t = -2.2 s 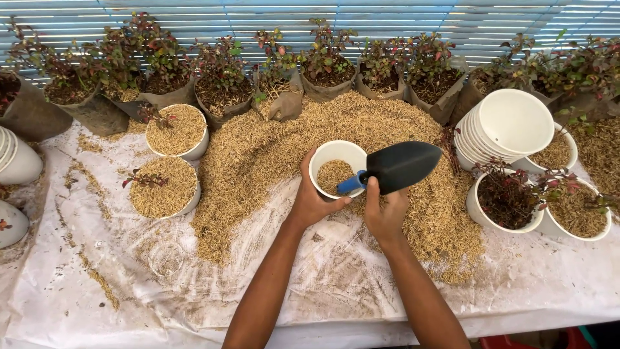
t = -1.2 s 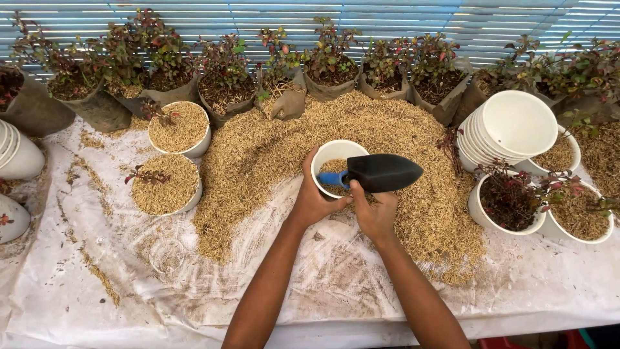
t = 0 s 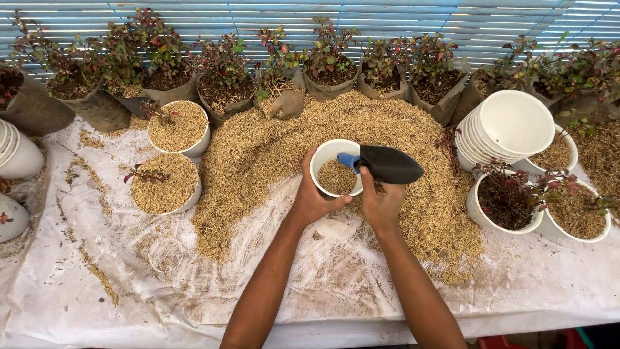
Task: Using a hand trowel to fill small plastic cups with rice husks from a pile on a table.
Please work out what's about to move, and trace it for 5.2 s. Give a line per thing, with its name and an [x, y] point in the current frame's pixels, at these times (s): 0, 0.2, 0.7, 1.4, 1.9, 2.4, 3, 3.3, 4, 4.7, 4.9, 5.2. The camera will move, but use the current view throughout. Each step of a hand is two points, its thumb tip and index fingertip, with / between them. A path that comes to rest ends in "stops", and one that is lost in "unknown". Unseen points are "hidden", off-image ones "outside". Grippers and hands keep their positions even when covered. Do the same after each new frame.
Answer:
black hand trowel with blue handle: [379, 164] [385, 163] [385, 164] [386, 164] [382, 167] [372, 169] [363, 171] [368, 172] [367, 171] [377, 171] stops
right hand: [363, 172]/[364, 165] [370, 172]/[368, 167] [373, 173]/[372, 166] [373, 172]/[370, 163] [368, 175]/[367, 169] [355, 176]/[357, 170] [347, 179]/[348, 171] [353, 180]/[353, 172] [353, 179]/[350, 172] [363, 181]/[360, 176] [365, 176]/[361, 166] [362, 181]/[358, 171]

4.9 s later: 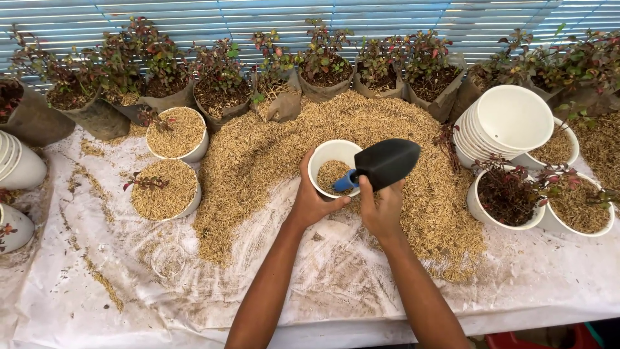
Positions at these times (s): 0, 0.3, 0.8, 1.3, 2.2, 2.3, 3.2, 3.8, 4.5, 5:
right hand: [363, 177]/[359, 167] [360, 182]/[356, 172] [359, 179]/[358, 171] [361, 182]/[358, 174] [352, 176]/[352, 167] [352, 175]/[352, 166] [358, 182]/[351, 175] [366, 178]/[360, 173] [351, 185]/[348, 180] [369, 175]/[364, 170]

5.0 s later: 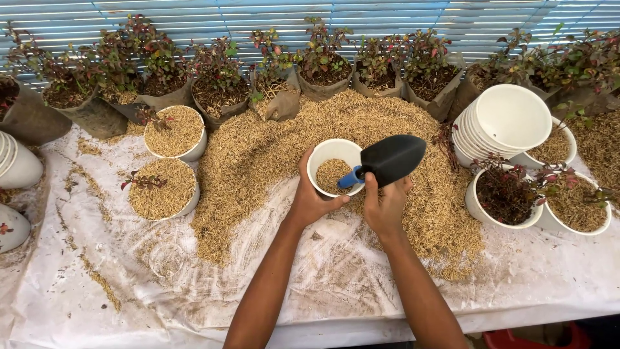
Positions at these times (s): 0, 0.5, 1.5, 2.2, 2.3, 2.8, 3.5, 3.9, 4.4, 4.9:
black hand trowel with blue handle: [380, 165] [377, 167] [374, 167] [373, 167] [374, 168] [369, 167] [360, 169] [365, 171] [373, 167] [372, 167]
right hand: [368, 174]/[363, 168] [365, 177]/[360, 169] [364, 176]/[364, 163] [358, 178]/[358, 172] [357, 176]/[356, 171] [357, 175]/[356, 169] [349, 179]/[346, 172] [354, 182]/[350, 176] [362, 177]/[360, 167] [360, 178]/[356, 172]

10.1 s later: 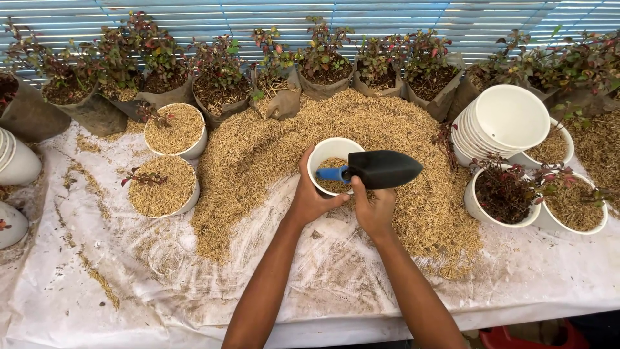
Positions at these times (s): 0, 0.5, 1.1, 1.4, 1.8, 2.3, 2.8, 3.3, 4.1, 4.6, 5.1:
black hand trowel with blue handle: [369, 171] [385, 170] [379, 167] [386, 166] [376, 166] [380, 168] [382, 169] [387, 171] [379, 167] [368, 171] [369, 169]
right hand: [352, 179]/[351, 172] [368, 179]/[365, 166] [368, 176]/[368, 165] [369, 176]/[370, 164] [359, 176]/[360, 168] [364, 177]/[365, 167] [364, 174]/[365, 167] [369, 175]/[370, 165] [367, 179]/[365, 166] [356, 182]/[350, 181] [353, 178]/[349, 175]

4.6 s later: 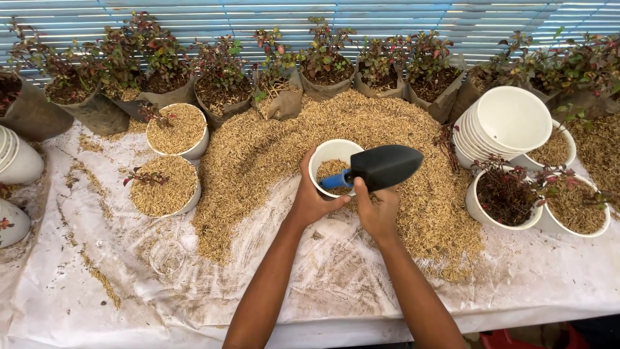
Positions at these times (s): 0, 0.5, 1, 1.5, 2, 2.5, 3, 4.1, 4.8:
black hand trowel with blue handle: [370, 172] [371, 170] [376, 172] [387, 170] [381, 172] [372, 174] [385, 174] [381, 168] [370, 174]
right hand: [357, 183]/[351, 182] [355, 179]/[351, 176] [360, 180]/[359, 171] [370, 180]/[368, 172] [362, 179]/[363, 173] [353, 179]/[354, 174] [366, 181]/[364, 174] [366, 177]/[366, 168] [352, 179]/[353, 172]

